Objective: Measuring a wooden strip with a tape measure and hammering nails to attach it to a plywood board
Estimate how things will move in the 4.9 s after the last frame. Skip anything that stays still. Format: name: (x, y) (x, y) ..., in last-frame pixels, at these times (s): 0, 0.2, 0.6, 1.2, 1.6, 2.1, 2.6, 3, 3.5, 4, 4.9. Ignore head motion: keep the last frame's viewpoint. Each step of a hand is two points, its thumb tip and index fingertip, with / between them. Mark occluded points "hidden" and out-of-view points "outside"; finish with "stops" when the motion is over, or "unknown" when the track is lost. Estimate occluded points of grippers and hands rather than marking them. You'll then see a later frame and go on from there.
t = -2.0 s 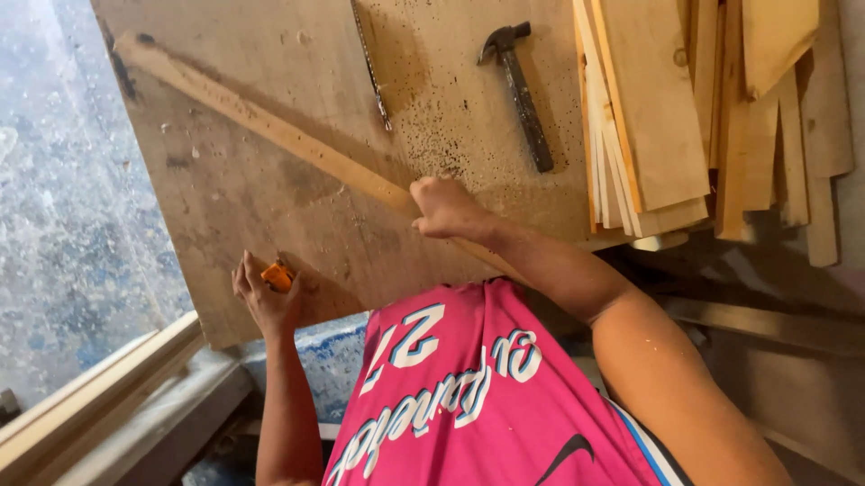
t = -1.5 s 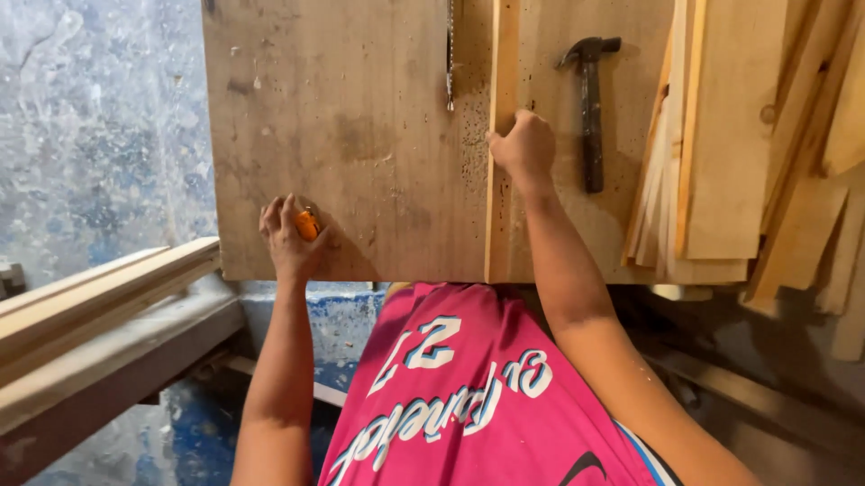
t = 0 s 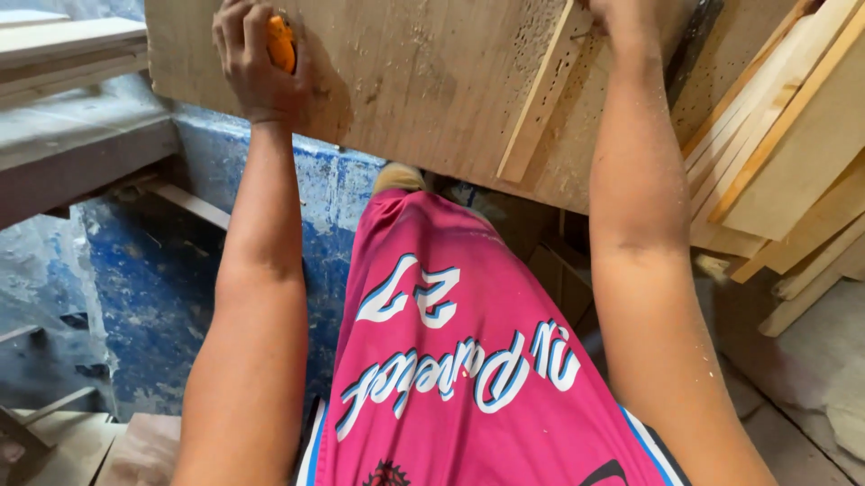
long wooden strip: (543, 84) (550, 70) (569, 45) outside outside (572, 24) (567, 32) (566, 34) (567, 34) (566, 32) (557, 22)
orange tape measure: (280, 43) (281, 41) (282, 43) outside outside outside outside outside outside outside outside
left hand: (291, 25)/(273, 17) (292, 25)/(276, 13) (294, 34)/(275, 16) (467, 13)/outside outside outside outside outside outside outside outside
right hand: outside outside (572, 0)/outside outside outside outside stops

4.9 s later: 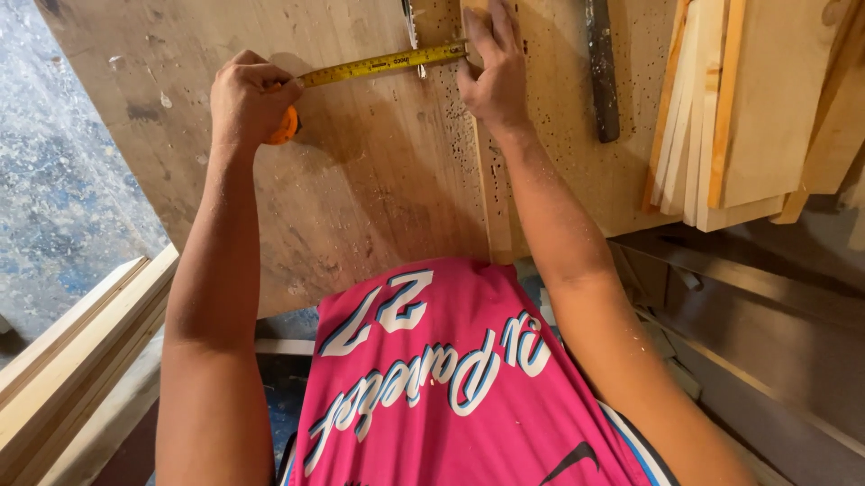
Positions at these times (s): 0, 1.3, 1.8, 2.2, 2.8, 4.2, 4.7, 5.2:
orange tape measure: (283, 126) (284, 129) (283, 129) (283, 126) (302, 182) (623, 222) stops
left hand: (293, 86)/(294, 83) (296, 87)/(295, 84) (296, 86)/(295, 83) (294, 86)/(295, 82) (320, 140)/(324, 152) (650, 194)/(644, 210) (650, 191)/(645, 210) (659, 190)/(645, 195)
right hand: (467, 54)/(470, 3) (464, 59)/(470, 2) (464, 60)/(474, 6) (464, 54)/outside (608, 117)/(648, 73) (804, 157)/(822, 138) stops

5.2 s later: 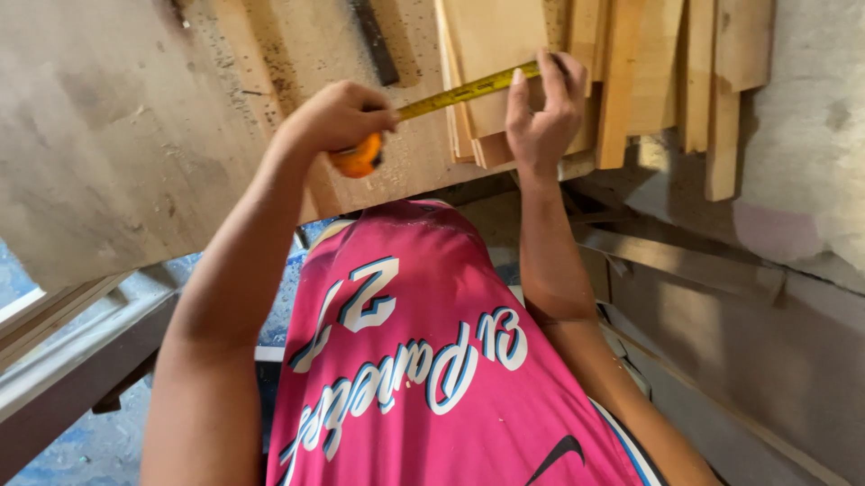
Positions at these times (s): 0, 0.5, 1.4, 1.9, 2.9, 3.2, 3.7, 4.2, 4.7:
long wooden strip: (254, 88) (254, 88) (267, 86) (269, 91) stops
orange tape measure: (355, 155) (253, 184) (94, 86) (99, 81) (93, 78) (93, 78) (93, 77) (98, 78) (103, 82)
left hand: (395, 122)/(393, 131) (285, 143)/(279, 144) (101, 36)/(110, 42) (110, 28)/(118, 33) (108, 28)/(111, 33) (107, 28)/(112, 34) (110, 27)/(112, 31) stops
right hand: (523, 73)/(538, 50) (380, 96)/(381, 70) (214, 12)/outside (220, 9)/outside (220, 11)/outside stops

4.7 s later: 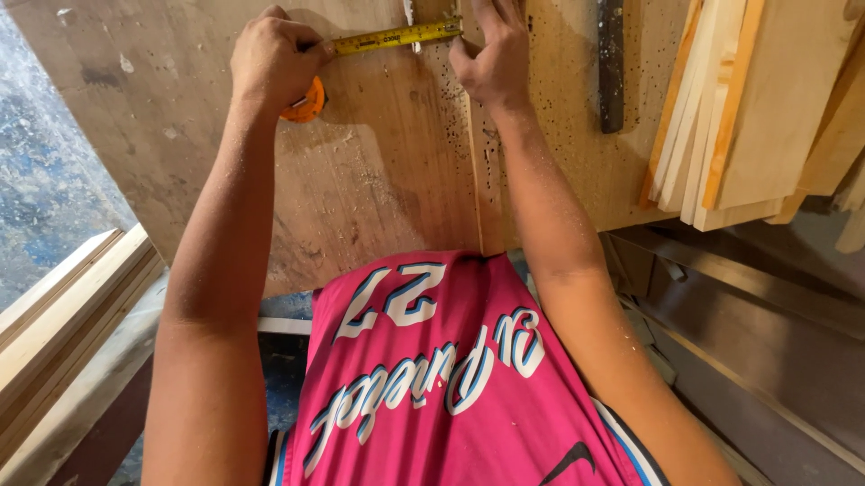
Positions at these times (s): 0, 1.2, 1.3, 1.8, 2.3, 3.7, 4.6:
long wooden strip: (484, 128) (485, 128) (484, 129) (484, 131) (485, 131) (487, 126) outside
orange tape measure: (304, 100) (304, 99) (307, 101) (305, 100) (305, 97) (305, 99) outside
left hand: (328, 44)/(325, 47) (329, 44)/(328, 46) (331, 45)/(327, 47) (329, 45)/(327, 45) (331, 44)/(327, 48) (331, 42)/(328, 45) outside
right hand: (459, 35)/outside (461, 34)/outside (461, 35)/outside (459, 35)/outside (462, 35)/outside (459, 35)/outside outside

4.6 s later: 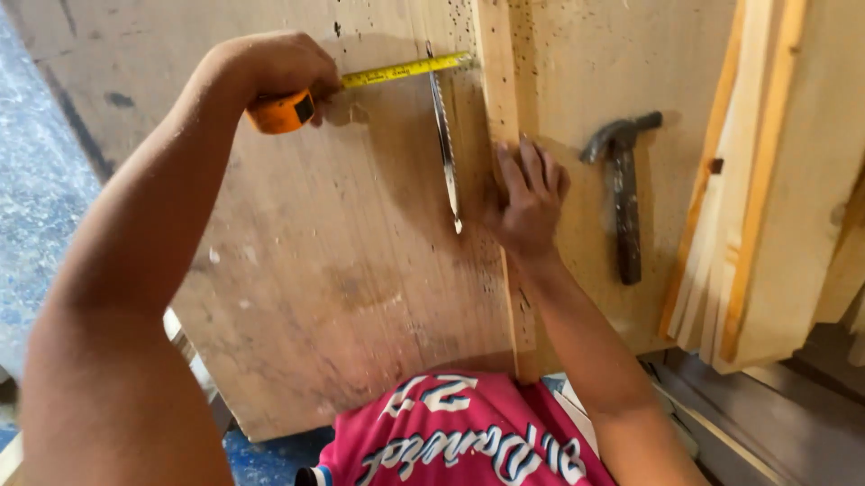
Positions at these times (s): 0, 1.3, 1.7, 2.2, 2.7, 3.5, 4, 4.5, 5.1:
long wooden strip: (507, 155) (507, 125) (506, 122) (506, 125) (505, 130) (529, 240) (518, 222) (512, 203) (506, 196)
orange tape measure: (280, 111) (286, 115) (282, 110) (281, 107) (281, 108) (237, 95) stops
claw hammer: (624, 189) (624, 189) (624, 189) (624, 189) (624, 189) (624, 189) (624, 189) (663, 115) outside
left hand: (324, 93)/(325, 108) (352, 70)/(339, 99) (350, 66)/(338, 99) (347, 67)/(336, 100) (342, 68)/(332, 99) (595, 110)/(592, 76) (575, 95)/(572, 65) (587, 87)/(559, 42) (586, 94)/(559, 26)
right hand: (481, 190)/(500, 145) (491, 175)/(502, 144) (491, 174)/(503, 142) (495, 178)/(502, 145) (491, 172)/(499, 141) (493, 171)/(525, 133) (582, 224)/(594, 204) (681, 175)/(681, 167) outside/(617, 19)

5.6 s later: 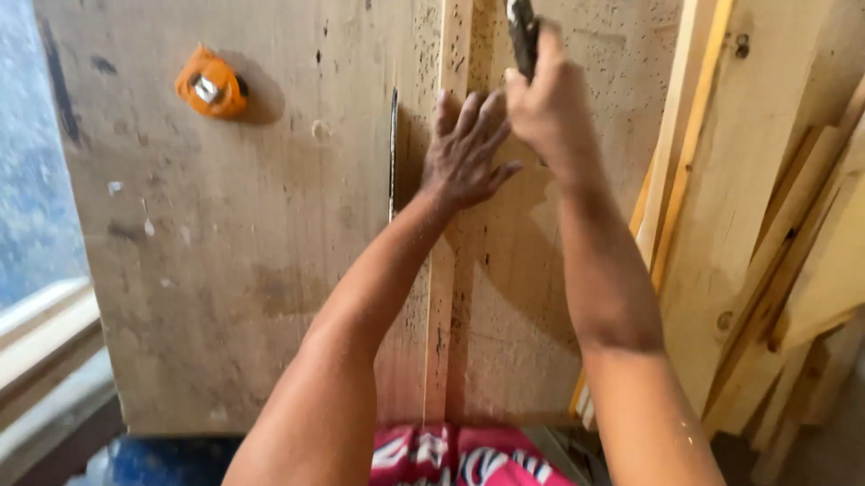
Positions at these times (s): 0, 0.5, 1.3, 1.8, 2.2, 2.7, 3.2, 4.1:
claw hammer: (523, 40) (569, 23) (590, 52) (539, 28) (546, 60) (546, 182) (566, 148) (511, 130)
left hand: (523, 164)/(514, 111) (517, 166)/(519, 108) (524, 165)/(520, 107) (525, 165)/(522, 108) (526, 167)/(524, 114) (527, 174)/(515, 135) (528, 239)/(517, 173) (529, 235)/(517, 171)
right hand: (526, 69)/(526, 39) (549, 15)/(564, 58) (581, 36)/(601, 1) (538, 53)/(540, 13) (540, 50)/(541, 73) (525, 247)/(536, 225) (531, 180)/(525, 198) (511, 186)/(512, 155)

